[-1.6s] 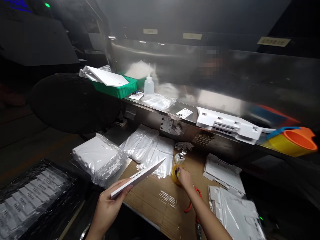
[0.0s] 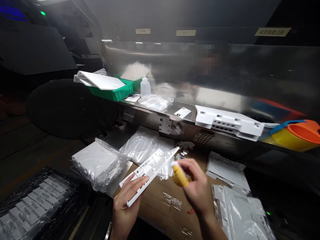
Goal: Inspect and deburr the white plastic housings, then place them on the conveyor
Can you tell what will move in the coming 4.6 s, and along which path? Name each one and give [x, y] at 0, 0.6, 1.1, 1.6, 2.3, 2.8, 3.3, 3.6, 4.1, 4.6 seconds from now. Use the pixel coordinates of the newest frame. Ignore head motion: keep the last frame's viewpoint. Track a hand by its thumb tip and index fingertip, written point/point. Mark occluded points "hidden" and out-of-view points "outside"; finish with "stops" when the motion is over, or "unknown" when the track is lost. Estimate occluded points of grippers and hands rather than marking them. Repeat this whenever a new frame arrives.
white plastic housing: [149, 173] [153, 177] [153, 176] [155, 176] [156, 173] [154, 170] [150, 171] [140, 177] [138, 186] [145, 194]
small white wipe: [174, 165] [172, 170] [161, 179] [189, 156] [172, 190] [139, 213] [162, 195] [184, 183] [191, 171] [183, 161]
left hand: [141, 189]/[149, 181] [144, 193]/[153, 185] [145, 192]/[153, 184] [145, 190]/[150, 184] [126, 161]/[143, 151] [140, 160]/[137, 145] [126, 163]/[139, 150] [106, 167]/[121, 163] [108, 174]/[117, 161] [117, 183]/[119, 162]
right hand: [178, 166]/[176, 163] [171, 177]/[167, 176] [168, 177]/[166, 175] [193, 160]/[191, 158] [178, 197]/[174, 186] [147, 213]/[141, 209] [171, 198]/[168, 194] [194, 187]/[191, 181] [198, 177]/[191, 171] [193, 166]/[187, 160]

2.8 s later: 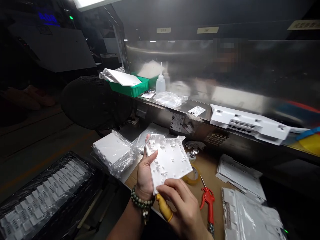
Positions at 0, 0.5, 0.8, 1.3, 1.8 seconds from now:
white plastic housing: [168, 160] [165, 160] [156, 164] [153, 173] [158, 182]
small white wipe: [157, 193] [177, 181] [197, 174] [204, 165] [197, 155]
left hand: [156, 150]/[153, 137] [144, 150]/[155, 141] [127, 152]/[141, 149] [128, 158]/[136, 148] [134, 167]/[136, 150]
right hand: [162, 195]/[158, 190] [184, 187]/[181, 182] [207, 181]/[203, 174] [210, 172]/[203, 165] [206, 162]/[200, 155]

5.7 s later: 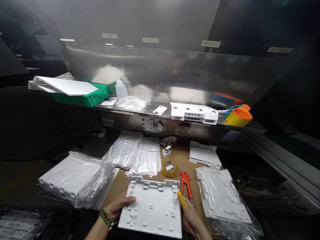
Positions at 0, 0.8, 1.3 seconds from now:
white plastic housing: [152, 205] [200, 193] [163, 177]
left hand: [136, 200]/[141, 195] [146, 167]/[146, 164] [148, 164]/[148, 162]
right hand: [177, 194]/[173, 196] [230, 205]/[216, 194] [173, 182]/[173, 177]

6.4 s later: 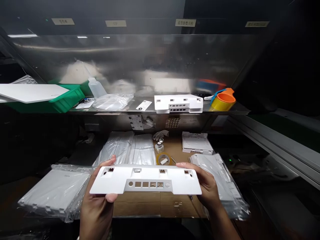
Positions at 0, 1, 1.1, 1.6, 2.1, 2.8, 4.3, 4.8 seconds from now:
white plastic housing: [146, 180] [158, 179] [153, 182] [122, 184] [121, 175] [131, 171] [139, 173] [136, 178]
small white wipe: [164, 161] [164, 161] [164, 161] [162, 160] [149, 166] [140, 179] hidden hidden
left hand: [117, 186]/[113, 161] [95, 192]/[118, 161] [102, 175]/[129, 169] [94, 195]/[100, 175] [93, 192]/[91, 173] [104, 187]/[102, 167] [82, 185]/[113, 167] [80, 188]/[111, 167]
right hand: [186, 177]/[181, 166] [194, 177]/[188, 169] [187, 178]/[181, 173] [158, 158]/[158, 155] [153, 170]/[151, 163] [144, 183]/[142, 179] [174, 156]/[169, 158] [173, 161]/[170, 158]

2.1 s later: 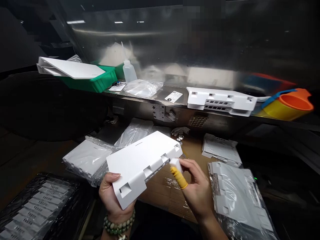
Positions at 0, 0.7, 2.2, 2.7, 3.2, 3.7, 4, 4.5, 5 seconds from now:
white plastic housing: [142, 163] [153, 163] [161, 167] [158, 172] [161, 172] [169, 175] [175, 175] [159, 161] [156, 160]
small white wipe: [175, 164] [167, 177] hidden hidden [217, 168] [214, 170] [222, 175] [156, 197] [136, 205]
left hand: [119, 172]/[117, 153] [129, 172]/[127, 150] [110, 163]/[137, 154] [109, 166]/[135, 153] [143, 179]/[143, 173] [146, 187]/[151, 183] [127, 158]/[143, 154] [141, 150]/[159, 143] [141, 151]/[151, 139]
right hand: [178, 169]/[177, 161] [169, 181]/[168, 177] [203, 160]/[195, 160] [201, 166]/[196, 161] [221, 165]/[208, 165] [217, 166]/[203, 174] [224, 171]/[213, 178] [170, 197]/[162, 190] [149, 205]/[140, 199]

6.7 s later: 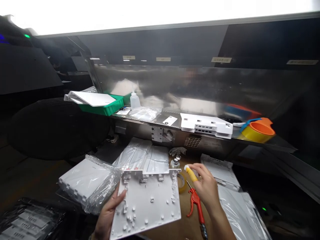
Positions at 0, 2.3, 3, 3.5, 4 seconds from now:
white plastic housing: [147, 201] outside outside outside [146, 216]
red air blow gun: [194, 199] outside outside [170, 221] [193, 195]
small white wipe: [186, 167] [178, 181] stops
left hand: [128, 190]/[132, 173] outside outside [91, 238]/[94, 231] [134, 212]/[136, 212]
right hand: [192, 175]/[185, 168] outside outside [170, 221]/[167, 229] [189, 202]/[186, 200]

